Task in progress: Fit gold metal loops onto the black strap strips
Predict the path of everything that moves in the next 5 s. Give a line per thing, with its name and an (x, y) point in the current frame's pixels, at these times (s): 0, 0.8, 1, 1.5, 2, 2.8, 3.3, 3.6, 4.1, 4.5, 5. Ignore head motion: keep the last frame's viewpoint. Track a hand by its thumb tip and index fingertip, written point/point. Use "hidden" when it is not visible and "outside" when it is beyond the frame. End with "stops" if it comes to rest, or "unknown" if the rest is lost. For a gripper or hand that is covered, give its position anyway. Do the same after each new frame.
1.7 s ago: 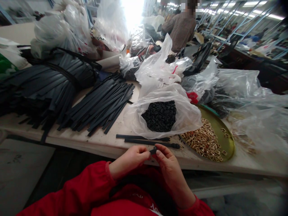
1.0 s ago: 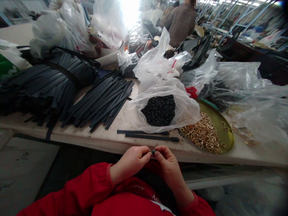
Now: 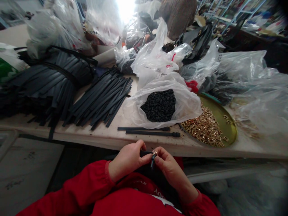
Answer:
black strap strip with gold buckle: (146, 154) (151, 161) (152, 165) (156, 175) (154, 173) (154, 153) (148, 132) stops
black strap strip: hidden hidden hidden hidden hidden hidden hidden (116, 101) (126, 127) (123, 143) (137, 151)
left hand: (151, 155)/(145, 150) (152, 163)/(156, 165) (155, 164)/(155, 166) (160, 176)/(153, 183) (154, 178)/(148, 183) (154, 155)/(151, 154) (134, 123)/(133, 124) (115, 101)/(114, 101) (118, 112)/(114, 115) (122, 144)/(122, 148) (150, 140)/(152, 147)
right hand: (155, 158)/(155, 157) (155, 157)/(156, 160) (156, 159)/(157, 163) (159, 170)/(160, 174) (156, 172)/(155, 169) (166, 149)/(161, 147) (161, 133)/(169, 125) (164, 135)/(171, 126) (161, 146)/(156, 135) (167, 144)/(166, 146) (164, 127)/(161, 132)

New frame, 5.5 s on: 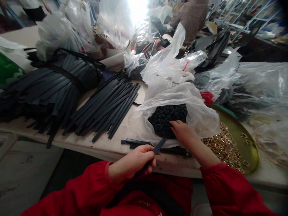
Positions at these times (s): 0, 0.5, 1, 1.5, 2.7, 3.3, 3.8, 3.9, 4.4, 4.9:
black strap strip: (145, 165) (147, 163) (148, 166) (152, 164) (148, 168) (148, 168) (149, 172) (149, 172) (138, 181) (141, 181)
small black keeper loop: hidden (177, 133) (175, 156) (166, 163) (160, 167) (161, 172) (166, 180) (162, 178) (165, 175) (163, 171)
left hand: (155, 155)/(159, 155) (159, 155)/(161, 158) (167, 160)/(164, 162) (165, 165)/(163, 165) (159, 167)/(158, 170) (160, 172)/(163, 170) (164, 178)/(164, 178) (163, 173)/(161, 174) (160, 177)/(153, 180) (159, 176)/(154, 181)
right hand: (172, 126)/(170, 122) (179, 133)/(177, 128) (179, 157)/(178, 152) (168, 169)/(164, 161) (163, 170)/(162, 170) (163, 174)/(163, 176) (161, 182)/(157, 173) (163, 179)/(158, 172) (169, 175)/(163, 172) (165, 174)/(161, 166)

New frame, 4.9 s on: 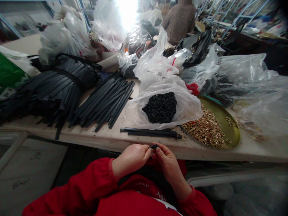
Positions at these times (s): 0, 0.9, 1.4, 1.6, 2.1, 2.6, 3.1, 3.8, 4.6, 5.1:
black strap strip: (137, 156) (133, 159) (138, 165) (139, 164) (149, 150) (148, 141) (146, 145) (147, 151) (152, 149) (151, 151)
small black keeper loop: (155, 147) (153, 155) (154, 158) hidden hidden hidden hidden hidden hidden hidden
gold metal buckle loop: hidden hidden hidden hidden hidden hidden (190, 127) (179, 136) (163, 150) (163, 148)
left hand: (151, 149)/(149, 156) (151, 158)/(147, 167) (157, 162)/(151, 173) (151, 159)/(149, 168) (153, 149)/(157, 146) (154, 139)/(152, 147) (158, 144)/(155, 150) (161, 148)/(158, 151) (162, 148)/(161, 151) (161, 149)/(163, 152)
right hand: (156, 148)/(154, 145) (156, 154)/(156, 157) (156, 160)/(156, 157) (158, 156)/(158, 153) (153, 151)/(152, 150) (195, 126)/(193, 125) (188, 126)/(190, 128) (163, 150)/(160, 150) (165, 147)/(161, 149) (165, 149)/(160, 147)

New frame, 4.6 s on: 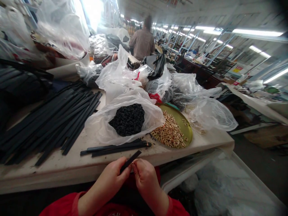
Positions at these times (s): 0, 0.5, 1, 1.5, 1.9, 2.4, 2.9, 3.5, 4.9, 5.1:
black strap strip: (119, 172) (117, 175) (117, 173) (115, 175) (113, 176) (111, 177) (109, 176) (111, 174) (115, 181) (116, 182)
gold metal buckle loop: (132, 169) (131, 167) (130, 163) (128, 169) (128, 167) hidden hidden (130, 168) (135, 162) (135, 163)
left hand: (130, 167)/(130, 170) (128, 169)/(131, 172) (128, 168)/(132, 170) (128, 171)/(129, 176) (128, 170)/(128, 170) (129, 172)/(135, 166) (126, 174)/(128, 172) (127, 171)/(126, 173) (120, 176)/(119, 186) (124, 176)/(124, 185)
right hand: (133, 165)/(130, 168) (133, 168)/(128, 167) (131, 167)/(127, 165) (130, 165)/(130, 175) (130, 166)/(129, 178) (127, 172)/(120, 171) (127, 168)/(124, 165) (130, 165)/(130, 162) (138, 162)/(136, 158) (135, 165)/(133, 161)

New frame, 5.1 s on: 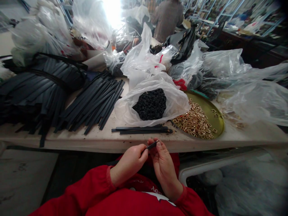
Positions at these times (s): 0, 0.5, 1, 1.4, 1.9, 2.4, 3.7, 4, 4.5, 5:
gold metal buckle loop: (158, 142) hidden hidden hidden (149, 151) (150, 147) (148, 149) (147, 151) (148, 147) (147, 145)
left hand: (147, 150)/(148, 157) (144, 147)/(144, 155) (143, 151)/(141, 159) (145, 154)/(144, 161) (148, 149)/(146, 154) (147, 150)/(146, 152) (147, 152)/(146, 154) (148, 155)/(146, 157) (147, 151)/(147, 155) (146, 149)/(146, 153)
right hand: (157, 143)/(155, 140) (158, 147)/(156, 144) (161, 151)/(160, 147) (157, 154)/(156, 155) (149, 153)/(150, 151) (151, 147)/(150, 147) (150, 150)/(151, 147) (149, 154)/(148, 151) (149, 151)/(151, 147) (148, 148)/(149, 146)

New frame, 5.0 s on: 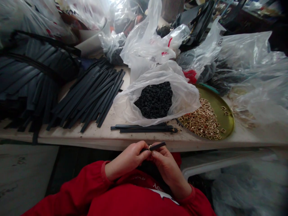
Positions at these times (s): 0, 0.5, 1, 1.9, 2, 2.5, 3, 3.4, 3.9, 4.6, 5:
black strap strip: (142, 151) (143, 154) (144, 157) (146, 150) (146, 151) (146, 152) (149, 148) (158, 144) (165, 141) (148, 144) (138, 147)
gold metal buckle loop: (150, 148) (151, 149) (149, 153) (148, 149) (148, 149) (153, 146) (157, 143) (161, 141) (168, 139) (151, 142) (141, 144)
left hand: (149, 152)/(149, 155) (152, 152)/(149, 158) (148, 155)/(148, 162) (147, 148)/(146, 157) (147, 148)/(147, 158) (148, 145)/(149, 157) (152, 142)/(151, 152) (161, 141)/(161, 152) (167, 142)/(167, 153) (153, 145)/(153, 152) (142, 148)/(139, 153)
right hand: (151, 152)/(153, 148) (154, 153)/(155, 150) (151, 157)/(150, 153) (151, 154)/(149, 151) (151, 154)/(149, 154) (152, 156)/(148, 157) (154, 154)/(149, 151) (163, 142)/(163, 146) (171, 136)/(169, 140) (153, 140)/(154, 143) (144, 142)/(148, 137)

